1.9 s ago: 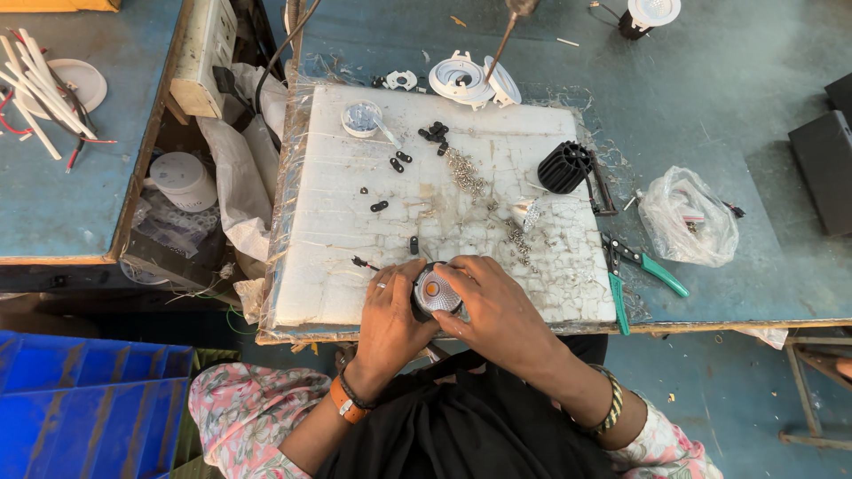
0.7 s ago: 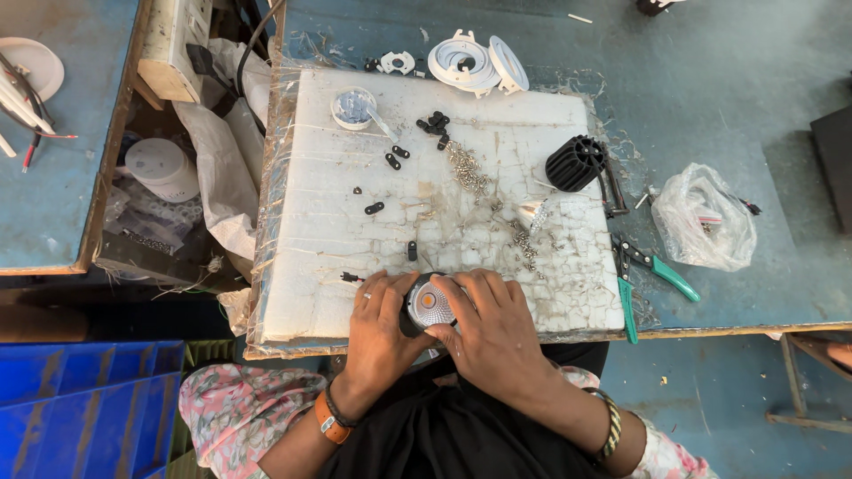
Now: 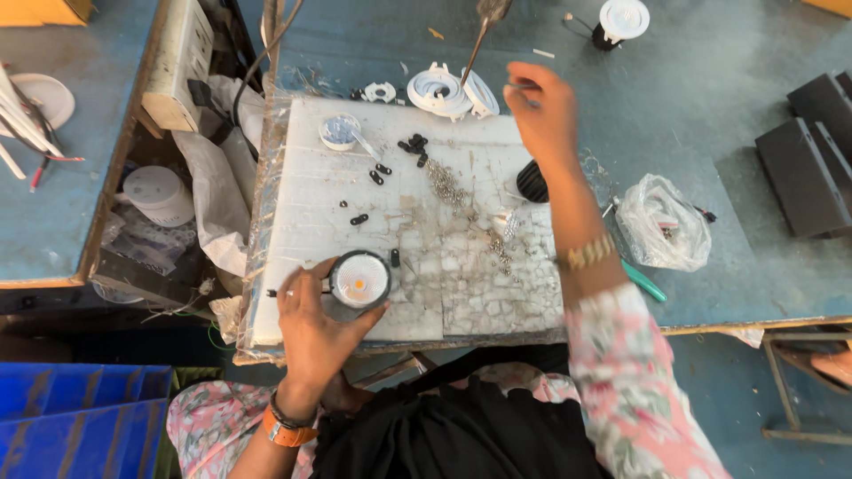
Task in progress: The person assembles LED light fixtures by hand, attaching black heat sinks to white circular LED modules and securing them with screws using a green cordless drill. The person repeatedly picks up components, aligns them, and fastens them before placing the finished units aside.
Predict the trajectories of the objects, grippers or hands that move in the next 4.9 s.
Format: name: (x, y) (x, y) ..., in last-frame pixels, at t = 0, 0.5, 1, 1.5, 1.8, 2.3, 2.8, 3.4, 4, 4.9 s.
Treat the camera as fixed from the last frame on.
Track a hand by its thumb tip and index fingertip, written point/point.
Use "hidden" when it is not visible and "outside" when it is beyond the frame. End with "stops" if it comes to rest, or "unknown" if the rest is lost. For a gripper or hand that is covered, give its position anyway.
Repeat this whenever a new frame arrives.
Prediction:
black finned heat sink with LED and wire: (359, 281) (366, 293) (371, 269) (359, 272) (360, 271) (363, 277) (359, 284) (365, 291) (450, 257) (482, 272)
white circular trim ring: (481, 93) (498, 49) (470, 254) (446, 269) (447, 277) (484, 296) (446, 286) (424, 288) (394, 266) (409, 300)
left hand: (379, 307)/(333, 263) (377, 314)/(338, 271) (379, 300)/(343, 252) (376, 298)/(332, 250) (376, 298)/(332, 251) (374, 302)/(332, 254) (376, 305)/(327, 263) (373, 319)/(335, 263) (382, 266)/(385, 233) (414, 350)/(392, 259)
right hand: (506, 93)/(511, 68) (504, 54)/(497, 49) (489, 294)/(476, 266) (461, 313)/(449, 268) (478, 315)/(460, 279) (542, 297)/(486, 274) (472, 291)/(459, 270) (459, 280)/(466, 253) (489, 269)/(475, 220) (475, 295)/(494, 243)

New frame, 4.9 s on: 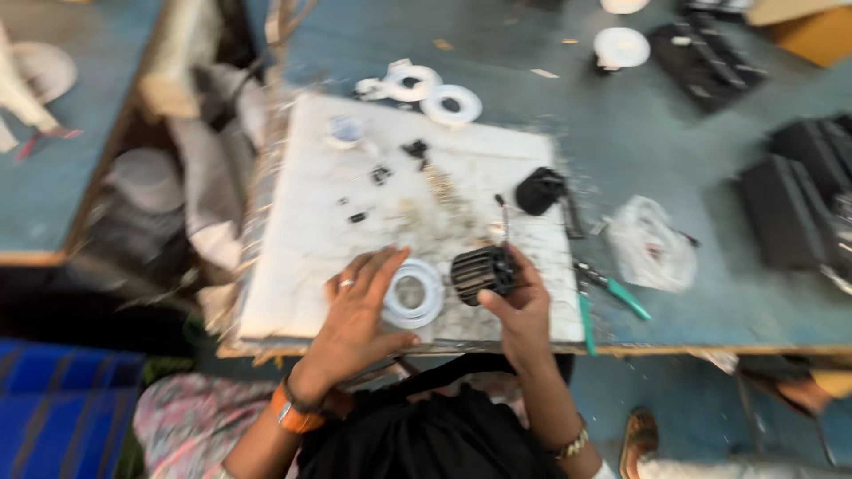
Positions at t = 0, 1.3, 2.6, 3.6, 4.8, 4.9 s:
black finned heat sink with LED and wire: (483, 274) (418, 288) (419, 289) (409, 292) stops
green electric screwdriver: hidden hidden hidden hidden (693, 309) (646, 322)
left hand: (411, 344)/(399, 252) (412, 324)/(412, 260) (410, 330)/(429, 285) (382, 214)/(386, 208) (346, 226)/(338, 224) (369, 304)/(356, 299)
right hand: (478, 295)/(499, 246) (441, 315)/(433, 253) (434, 322)/(428, 258) unknown

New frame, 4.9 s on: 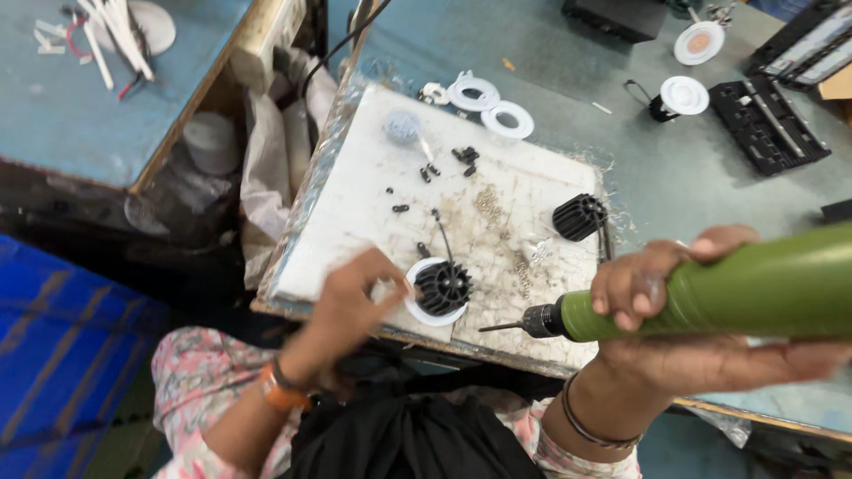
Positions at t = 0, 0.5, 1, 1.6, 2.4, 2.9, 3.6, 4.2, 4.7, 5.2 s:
black finned heat sink with LED and wire: (442, 287) (442, 287) (442, 287) (446, 278) (445, 283) (441, 282) (454, 277) (438, 271) stops
white circular trim ring: (435, 293) (435, 293) (435, 293) (441, 289) (438, 292) (436, 290) (439, 296) (430, 278) (427, 271) (427, 271)
green electric screwdriver: (726, 289) (646, 302) (644, 295) (683, 284) (653, 293) (631, 296) (748, 125) (635, 88) (683, 80) (701, 71)
left hand: (407, 284)/(397, 277) (432, 338)/(419, 331) (432, 339)/(423, 335) (427, 325)/(460, 289) (412, 305)/(462, 292) (412, 303)/(460, 292) (442, 289)/(455, 290) (476, 257)/(435, 248) (463, 212)/(468, 194) (460, 199)/(451, 195)
right hand: outside/(692, 275) (809, 380)/(632, 283) (800, 372)/(625, 280) (785, 363)/(635, 266) (706, 359)/(583, 265) (644, 365)/(553, 253) (779, 168)/(694, 121) (643, 101)/(607, 79) (705, 105)/(631, 67) (737, 104)/(643, 60)

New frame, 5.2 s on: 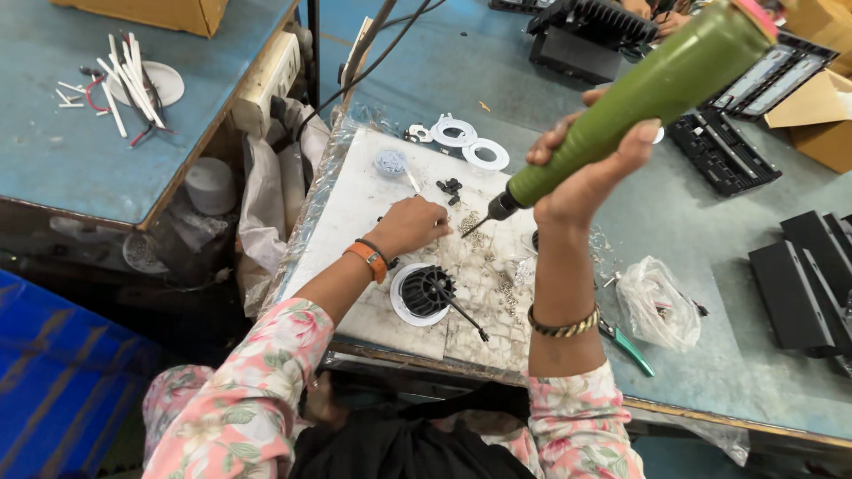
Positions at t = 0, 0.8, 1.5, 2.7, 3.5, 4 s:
white circular trim ring: (421, 295) (421, 295) (421, 295) (430, 302) stops
green electric screwdriver: (632, 109) (622, 275) (627, 283) (661, 270) (639, 274) (600, 264)
left hand: (448, 230)/(440, 227) (423, 355)/(413, 350) (434, 357)/(427, 350) (452, 286)/(458, 284) stops
right hand: (661, 132)/(589, 103) (739, 321)/(585, 260) (738, 330)/(590, 273) (731, 323)/(607, 261) (655, 325)/(566, 256) (618, 316)/(538, 250)

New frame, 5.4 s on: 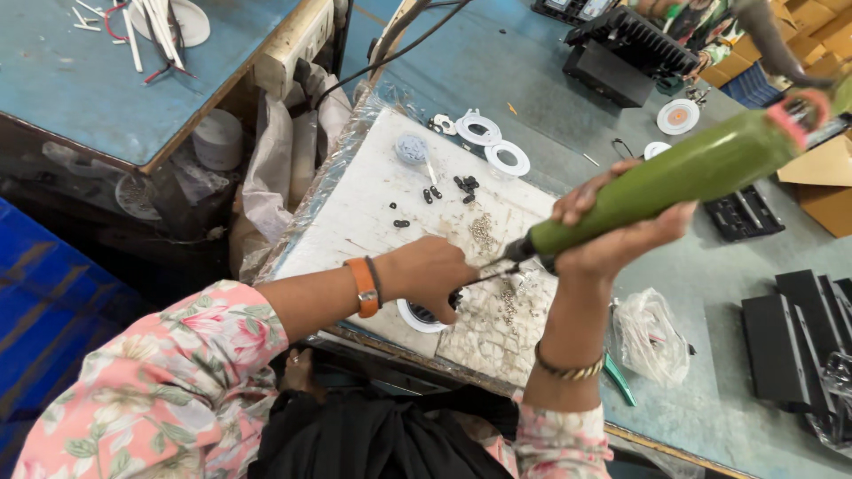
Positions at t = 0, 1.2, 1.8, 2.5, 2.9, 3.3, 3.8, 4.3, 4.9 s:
black finned heat sink with LED and wire: (434, 298) (442, 293) (444, 287) (446, 281) (463, 261) (471, 273) (461, 283) (481, 293) (483, 294)
white circular trim ring: (426, 310) (433, 304) (435, 306) (454, 296) (468, 288) (478, 302) (481, 309) (498, 315) (497, 315)
green electric screwdriver: (659, 182) (563, 270) (534, 288) (747, 180) (714, 141) (754, 127) (742, 63) stops
left hand: (455, 321)/(454, 285) (471, 283)/(460, 271) (472, 278)/(463, 269) (477, 292)/(469, 243) (486, 259)/(459, 243) (496, 269)/(473, 253) (477, 281)/(476, 256) (505, 289)/(488, 269) (509, 290)/(488, 269)
right hand: (710, 221)/(621, 184) (629, 346)/(558, 262) (627, 388)/(538, 308) (787, 219)/(722, 168) (678, 156)/(680, 137) (704, 154)/(702, 131) (584, 301)/(620, 249) (532, 335)/(510, 265) (536, 333)/(509, 270)

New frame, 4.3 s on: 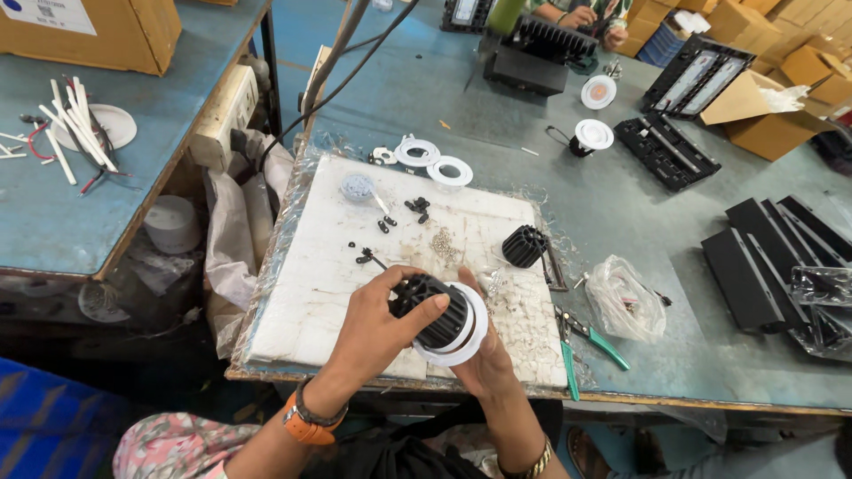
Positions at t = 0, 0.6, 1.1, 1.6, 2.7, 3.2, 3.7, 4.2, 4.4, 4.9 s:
black finned heat sink with LED and wire: (430, 310) (433, 310) (426, 316) (409, 313) (392, 311) (383, 306) stops
white circular trim ring: (454, 326) (454, 326) (451, 332) (427, 333) (399, 338) (391, 331) (396, 333) (399, 332) (399, 329) (401, 325)
green electric screwdriver: (503, 19) (503, 19) (503, 19) (503, 19) (503, 19) (590, 5) (589, 268) (541, 258) (529, 252) (529, 262)
left hand: (444, 301)/(430, 285) (450, 302)/(430, 285) (434, 311)/(426, 281) (426, 346)/(403, 283) (413, 349)/(410, 320) (411, 339)/(403, 315) (413, 344)/(407, 318) (415, 342)/(408, 317) (415, 337)/(408, 313) (416, 330)/(406, 306)
right hand: (487, 336)/(459, 273) (492, 333)/(459, 278) (469, 347)/(468, 289) (434, 338)/(443, 307) (470, 320)/(478, 297) outside (778, 295)/(679, 182) (698, 283)/(596, 205) (662, 284)/(591, 204) (662, 308)/(589, 215)

